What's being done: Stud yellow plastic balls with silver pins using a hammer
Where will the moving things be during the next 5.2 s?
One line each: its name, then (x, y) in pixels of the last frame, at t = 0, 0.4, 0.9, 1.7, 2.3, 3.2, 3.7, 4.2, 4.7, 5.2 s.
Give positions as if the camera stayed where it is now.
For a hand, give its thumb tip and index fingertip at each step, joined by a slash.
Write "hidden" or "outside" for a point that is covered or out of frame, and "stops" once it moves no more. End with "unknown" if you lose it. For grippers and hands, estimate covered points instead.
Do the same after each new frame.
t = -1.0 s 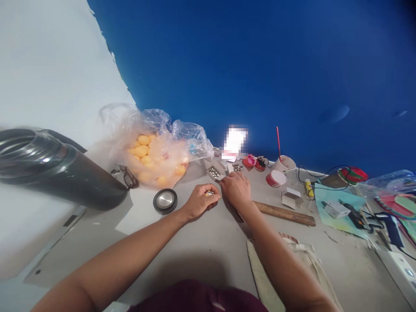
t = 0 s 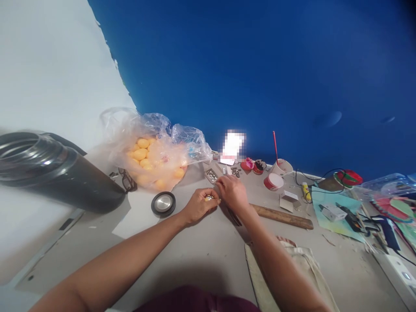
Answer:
yellow plastic ball studded with silver pins: (209, 198) (206, 193) (210, 200) (215, 191) (216, 192) (217, 194) (216, 192) (216, 192) (215, 193) (219, 193)
left hand: (222, 201)/(216, 203) (219, 196)/(214, 198) (216, 190)/(216, 194) (221, 197)/(220, 183) (222, 199)/(221, 186) (222, 200)/(221, 187) (219, 197)/(220, 186) (218, 196)/(221, 186) (219, 196)/(220, 187) (222, 197)/(220, 185)
right hand: (218, 181)/(218, 184) (224, 181)/(220, 182) (221, 192)/(218, 194) (224, 189)/(225, 190) (222, 193)/(223, 192) (222, 196)/(222, 196) (221, 192)/(223, 195) (219, 193)/(222, 196) (219, 193)/(222, 196) (223, 190)/(226, 193)

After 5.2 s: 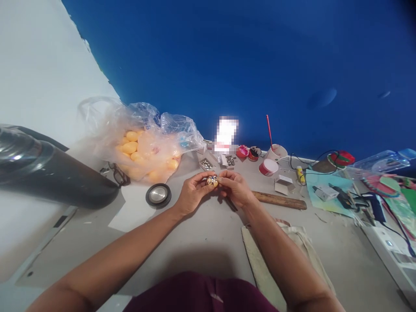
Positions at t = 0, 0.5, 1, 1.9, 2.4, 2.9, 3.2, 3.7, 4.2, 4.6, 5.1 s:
yellow plastic ball studded with silver pins: (213, 181) (209, 180) (203, 178) (205, 182) (207, 183) (209, 181) (208, 182) (213, 180) (211, 182) stops
claw hammer with wooden handle: (261, 197) (261, 197) (258, 196) (246, 182) (248, 187) (249, 182) (249, 182) (254, 178) (250, 181) (252, 178) (249, 182)
left hand: (216, 185)/(214, 174) (212, 181)/(214, 174) (210, 183)/(210, 172) (212, 187)/(213, 178) (216, 188)/(214, 176) (218, 190)/(217, 178) (218, 190)/(216, 178) (216, 182)/(219, 180) (209, 175)/(214, 181) (208, 174)/(215, 178) (211, 176)/(216, 179)
right hand: (216, 178)/(220, 181) (227, 187)/(227, 186) (235, 192)/(234, 189) (224, 179)/(214, 172) (228, 178)/(219, 174) (229, 177)/(220, 174) (229, 178)/(220, 175) (232, 176)/(223, 173) stops

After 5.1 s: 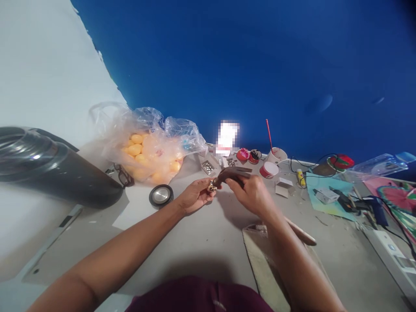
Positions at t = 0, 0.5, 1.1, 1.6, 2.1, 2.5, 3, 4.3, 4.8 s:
yellow plastic ball studded with silver pins: (212, 185) (210, 183) (206, 178) (201, 176) (201, 176) (203, 175) (210, 179) (212, 181) (213, 183)
claw hammer with wooden handle: (250, 182) (257, 182) (256, 198) stops
left hand: (213, 177)/(218, 180) (209, 177)/(216, 175) (214, 181)/(209, 174) (210, 179)/(205, 172) (209, 176)/(204, 172) (211, 179)/(206, 170) (216, 185)/(212, 174) (218, 187)/(215, 175) (219, 192)/(217, 176)
right hand: (232, 177)/(226, 176) (238, 182)/(231, 175) (228, 197)/(224, 192) (216, 166)/(216, 170) (208, 163)/(208, 165) (218, 170)/(217, 172) (220, 185)/(222, 188) stops

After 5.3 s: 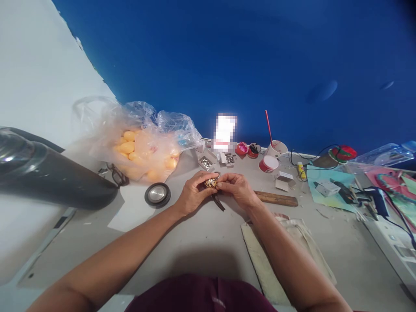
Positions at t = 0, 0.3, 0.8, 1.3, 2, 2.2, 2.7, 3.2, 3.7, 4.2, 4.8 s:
yellow plastic ball studded with silver pins: (211, 183) (212, 183) (211, 183) (211, 183) (212, 184) (212, 185) (212, 184) (204, 184) (201, 176) (203, 179) (203, 180)
claw hammer with wooden handle: (257, 197) (257, 197) (257, 197) (257, 197) (257, 197) (257, 197) (257, 197) (257, 197) (257, 195) (246, 189) (249, 190)
left hand: (218, 190)/(218, 175) (218, 189)/(218, 176) (218, 188)/(217, 176) (217, 188)/(217, 176) (217, 189)/(218, 177) (216, 189)/(219, 178) (220, 192)/(218, 178) (207, 182)/(212, 176) (208, 181)/(207, 168) (211, 185)/(210, 174) (212, 186)/(212, 175)
right hand: (217, 184)/(217, 184) (217, 185)/(218, 185) (218, 186)/(219, 186) (217, 184)/(218, 186) (215, 185)/(218, 187) (214, 186)/(216, 187) (216, 185)/(222, 189) (217, 186)/(221, 188) (225, 192)/(226, 189) (220, 185)/(221, 179) (221, 185)/(221, 178)

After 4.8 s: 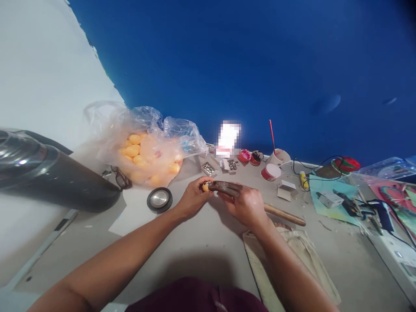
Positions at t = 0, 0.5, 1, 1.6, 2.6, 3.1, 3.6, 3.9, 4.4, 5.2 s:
yellow plastic ball studded with silver pins: (206, 186) (207, 186) (209, 190) (208, 189) (202, 181) (202, 182) (201, 183) (198, 182) (206, 193) (206, 187)
left hand: (215, 193)/(215, 181) (213, 194)/(215, 183) (214, 196)/(216, 185) (216, 195)/(215, 186) (202, 175)/(203, 175) (203, 174)/(204, 176) (203, 173)/(204, 177) (207, 177)/(204, 180) (212, 183)/(212, 191) (209, 181)/(214, 179)
right hand: (224, 192)/(224, 185) (222, 192)/(223, 186) (223, 193)/(223, 185) (226, 193)/(226, 186) (214, 168)/(214, 171) (211, 166)/(210, 169) (211, 162)/(211, 162) (211, 161)/(212, 164) (214, 181)/(214, 187) (221, 183)/(224, 187)

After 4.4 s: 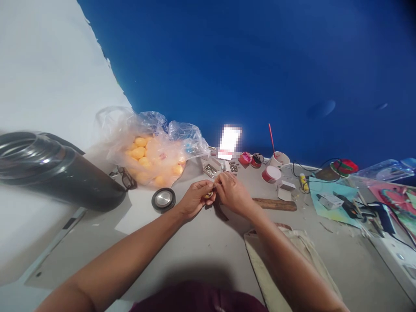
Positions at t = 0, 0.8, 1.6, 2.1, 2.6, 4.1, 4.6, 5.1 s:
yellow plastic ball studded with silver pins: (209, 193) (209, 187) (214, 184) (214, 185) (215, 187) (210, 185) (205, 180) (208, 185)
claw hammer with wooden handle: (257, 203) (257, 203) (257, 203) (257, 203) (257, 203) (257, 203) (257, 201) (252, 194)
left hand: (214, 183)/(214, 192) (211, 182)/(216, 180) (220, 191)/(216, 179) (219, 191)/(216, 180) (219, 192)/(217, 182) (213, 185)/(213, 179) (213, 185)/(207, 174) (216, 190)/(215, 179)
right hand: (216, 182)/(216, 187) (223, 184)/(225, 187) (220, 187)/(221, 187) (220, 186)/(221, 189) (220, 189)/(221, 189) (222, 195)/(225, 193) (230, 200)/(230, 198) (226, 189)/(227, 184)

